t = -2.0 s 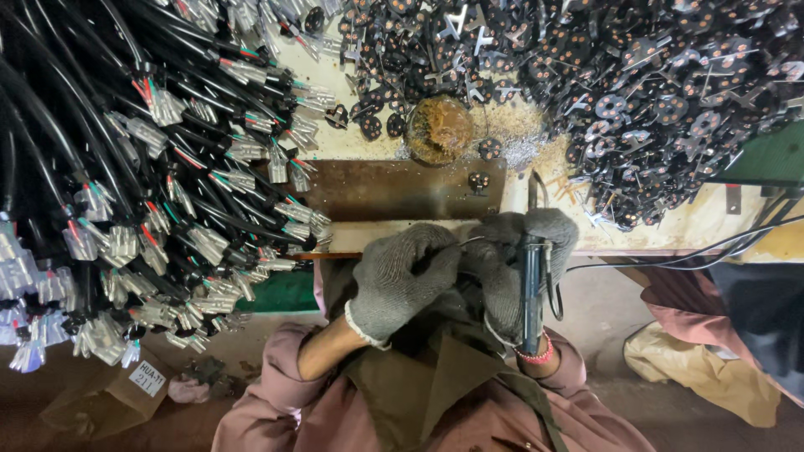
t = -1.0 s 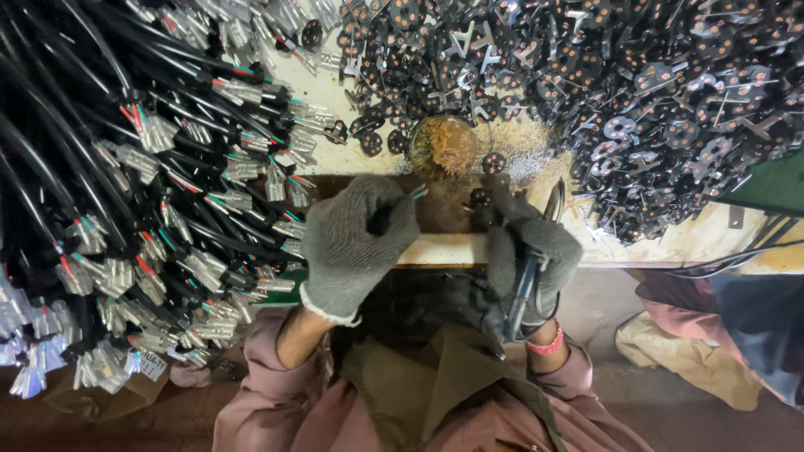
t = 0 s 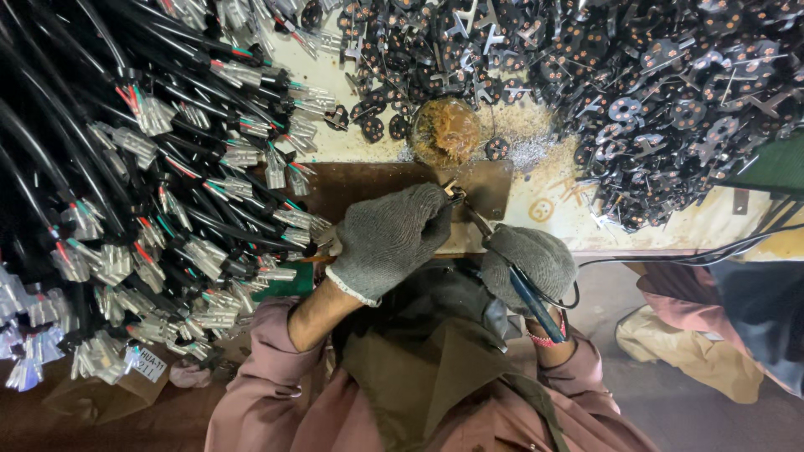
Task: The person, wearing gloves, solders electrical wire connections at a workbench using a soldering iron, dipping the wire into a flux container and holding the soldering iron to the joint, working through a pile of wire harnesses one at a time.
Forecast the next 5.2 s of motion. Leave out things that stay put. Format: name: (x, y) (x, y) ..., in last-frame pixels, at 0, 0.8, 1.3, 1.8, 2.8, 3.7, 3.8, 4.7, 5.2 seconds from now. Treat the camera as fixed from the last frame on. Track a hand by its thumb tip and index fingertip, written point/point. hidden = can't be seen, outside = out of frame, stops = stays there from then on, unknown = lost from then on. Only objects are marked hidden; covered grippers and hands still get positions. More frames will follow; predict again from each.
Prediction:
soldering iron with blue handle: (515, 274) (511, 274) (511, 274) (500, 275) (506, 275) (559, 277) (571, 286) (505, 244) (478, 277)
left hand: (442, 211)/(434, 211) (456, 218)/(445, 210) (452, 217)/(442, 209) (452, 227)/(445, 206) (450, 221)/(447, 207) (442, 217)/(441, 210) (447, 217)/(444, 210) (455, 235)/(444, 221) (455, 214)/(442, 210)
right hand: (490, 267)/(501, 246) (481, 265)/(494, 241) (487, 265)/(492, 237) (472, 264)/(484, 245) (475, 260)/(487, 242) (557, 241)/(545, 234) (561, 235)/(545, 230) (462, 212)/(492, 196) (456, 267)/(465, 253)

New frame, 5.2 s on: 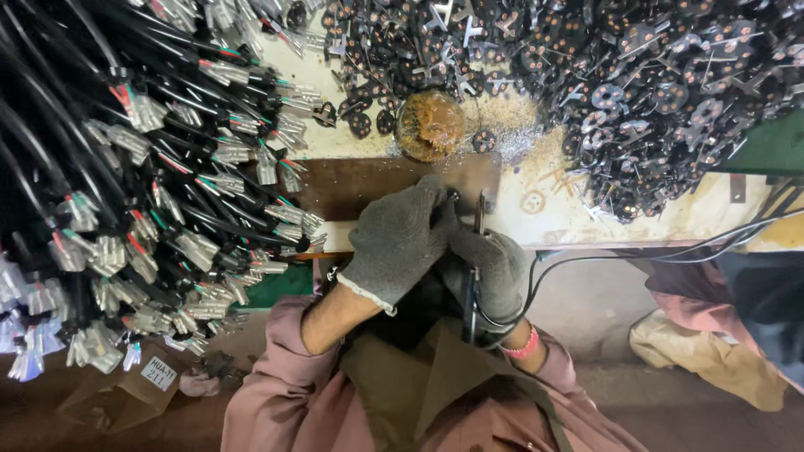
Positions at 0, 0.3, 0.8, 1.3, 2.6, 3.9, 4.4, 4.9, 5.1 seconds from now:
soldering iron with blue handle: (475, 274) (518, 277) (522, 256) (522, 266) (521, 268) (492, 255) (496, 249) (499, 242) (500, 241)
black wire harness with red and green leads: (443, 206) (443, 204) (453, 231) (450, 231) (456, 230) (446, 239) (445, 208) stops
left hand: (449, 210)/(436, 207) (451, 214)/(434, 206) (445, 239)/(449, 230) (442, 242)/(444, 235) (453, 239)/(453, 238) (449, 247)/(447, 238) (438, 221)/(433, 199) (436, 209)/(431, 199) (438, 208)/(429, 197)
right hand: (453, 264)/(461, 249) (465, 242)/(469, 232) (469, 231)/(479, 220) (483, 241)/(480, 223) (486, 243)/(504, 230) (481, 226)/(479, 210) (463, 217)/(461, 191) (454, 214)/(454, 185) (455, 215)/(454, 183)

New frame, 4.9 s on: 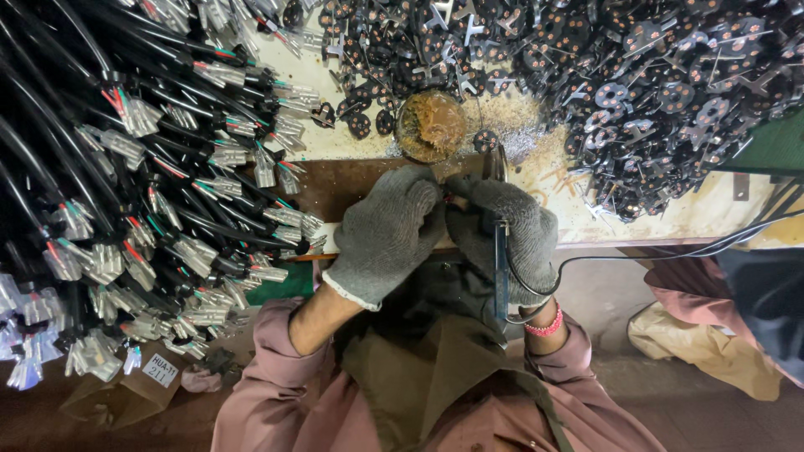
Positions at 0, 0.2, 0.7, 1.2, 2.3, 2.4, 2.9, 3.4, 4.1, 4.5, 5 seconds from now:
soldering iron with blue handle: (500, 241) (501, 240) (512, 239) (504, 276) (502, 273) (492, 274) (503, 267) (508, 273) (565, 298) (532, 221) (526, 249)
black wire harness with red and green leads: (443, 203) (443, 202) (443, 204) hidden hidden hidden hidden hidden (411, 205) (419, 200) (419, 202)
small black contact disc: (448, 193) (448, 192) (447, 192) (450, 196) hidden hidden hidden hidden (417, 197) (425, 193) (425, 192)
small black contact disc: (485, 141) (485, 141) (485, 141) (485, 141) (485, 141) (485, 141) (485, 141) (485, 141) (485, 141) (482, 157) (478, 175)
left hand: (437, 208)/(432, 199) (438, 207)/(429, 197) (440, 209)/(433, 195) (444, 225)/(437, 204) (444, 222)/(438, 201) (444, 229)/(439, 205) (444, 216)/(441, 195) (446, 228)/(441, 200) (411, 210)/(405, 207) (420, 209)/(415, 199) (419, 208)/(412, 199)
right hand: (455, 213)/(455, 184) (456, 214)/(455, 182) (462, 220)/(480, 197) (470, 262)/(481, 238) (475, 250)/(481, 236) (472, 262)/(473, 245) (472, 258)/(484, 234) (474, 250)/(480, 235) (526, 251)/(535, 229) (484, 171)/(506, 153) (491, 212)/(505, 179)

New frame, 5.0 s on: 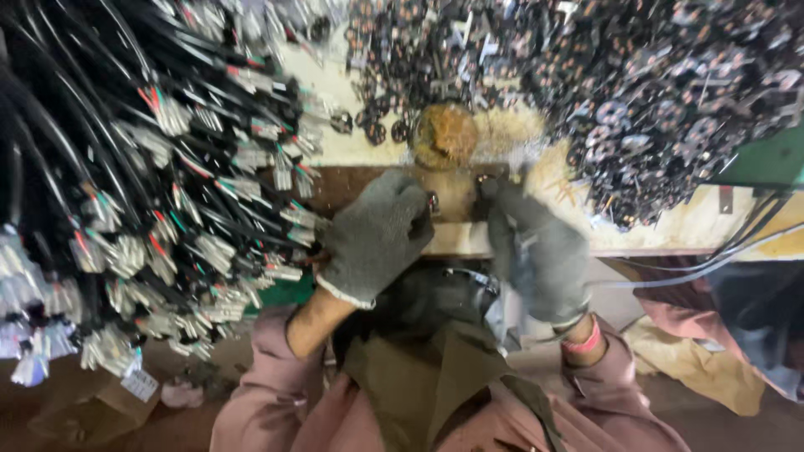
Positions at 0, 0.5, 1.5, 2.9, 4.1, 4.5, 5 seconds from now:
soldering iron with blue handle: (528, 257) (579, 303) (570, 230) (556, 272) (528, 267) (539, 268) (509, 281)
black wire harness with red and green leads: (426, 210) (457, 220) (550, 202) hidden hidden hidden hidden
black wire harness with red and green leads: (152, 97) (152, 97) (152, 97) (458, 253) (453, 246) stops
small black contact disc: (432, 201) (463, 212) hidden hidden hidden hidden hidden
left hand: (426, 216)/(420, 207) (455, 230)/(451, 219) (495, 259)/(503, 208) (461, 256)/(455, 246) (443, 252)/(442, 240) (436, 247)/(435, 241) (442, 255)/(446, 242)
right hand: (495, 221)/(508, 190) (545, 258)/(558, 237) (514, 210)/(538, 200) (522, 237)/(512, 239) (458, 251)/(463, 230) (468, 254)/(459, 242) (454, 261)/(480, 236)

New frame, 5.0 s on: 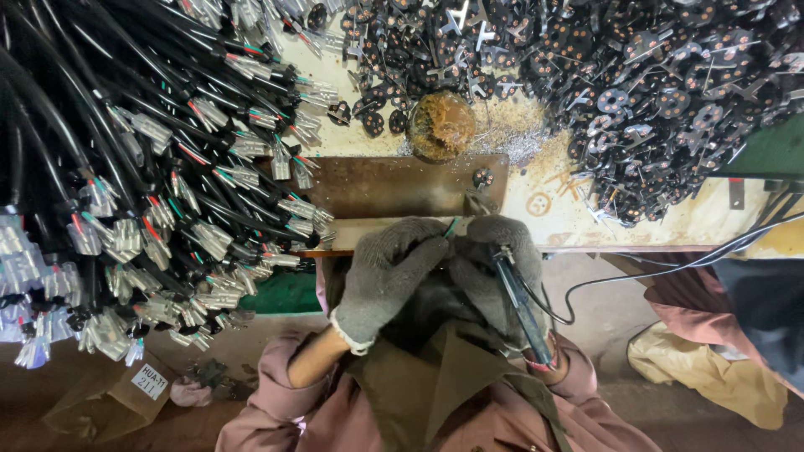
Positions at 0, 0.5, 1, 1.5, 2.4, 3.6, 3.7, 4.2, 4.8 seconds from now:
soldering iron with blue handle: (510, 276) (532, 261) (538, 272) (528, 249) (515, 276) (519, 269) (519, 268) (501, 276) (514, 269)
black wire harness with red and green leads: (445, 236) (460, 243) (416, 217) (404, 195) (436, 195) (445, 189) (445, 188) hidden hidden
left hand: (442, 249)/(447, 237) (452, 248)/(453, 252) (429, 220)/(425, 212) (415, 194)/(409, 190) (438, 216)/(435, 204) (451, 209)/(443, 204) (452, 210)/(444, 204) (456, 224)/(446, 207) (452, 215)/(444, 204)
right hand: (454, 255)/(481, 231) (474, 244)/(475, 243) (490, 220)/(519, 221) (490, 203)/(512, 193) (487, 268)/(494, 242) (486, 249)/(497, 233) (485, 250)/(497, 234) (478, 263)/(483, 238) (481, 258)/(491, 236)

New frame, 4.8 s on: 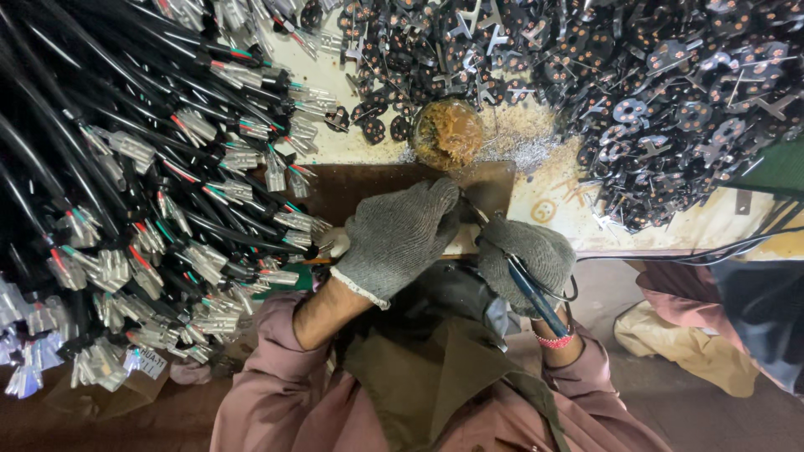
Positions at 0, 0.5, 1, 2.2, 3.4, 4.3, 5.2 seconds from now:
soldering iron with blue handle: (515, 269) (512, 273) (541, 272) (520, 244) (532, 269) (536, 262) (537, 259)
black wire harness with red and green leads: hidden hidden (450, 199) hidden (459, 240) (459, 246) (390, 186)
small black contact disc: (460, 193) (460, 193) (460, 194) hidden (471, 220) (464, 228) (383, 131)
left hand: (453, 216)/(445, 204) (453, 219)/(448, 200) (448, 211)/(442, 205) (455, 229)/(446, 215) (449, 254)/(452, 242) (450, 255)/(455, 246) (406, 184)/(399, 178)
right hand: (482, 257)/(492, 235) (482, 260)/(492, 240) (512, 247)/(518, 230) (477, 209)/(500, 197) (465, 242)/(476, 230) (481, 243)/(518, 228) (495, 211)/(507, 205)

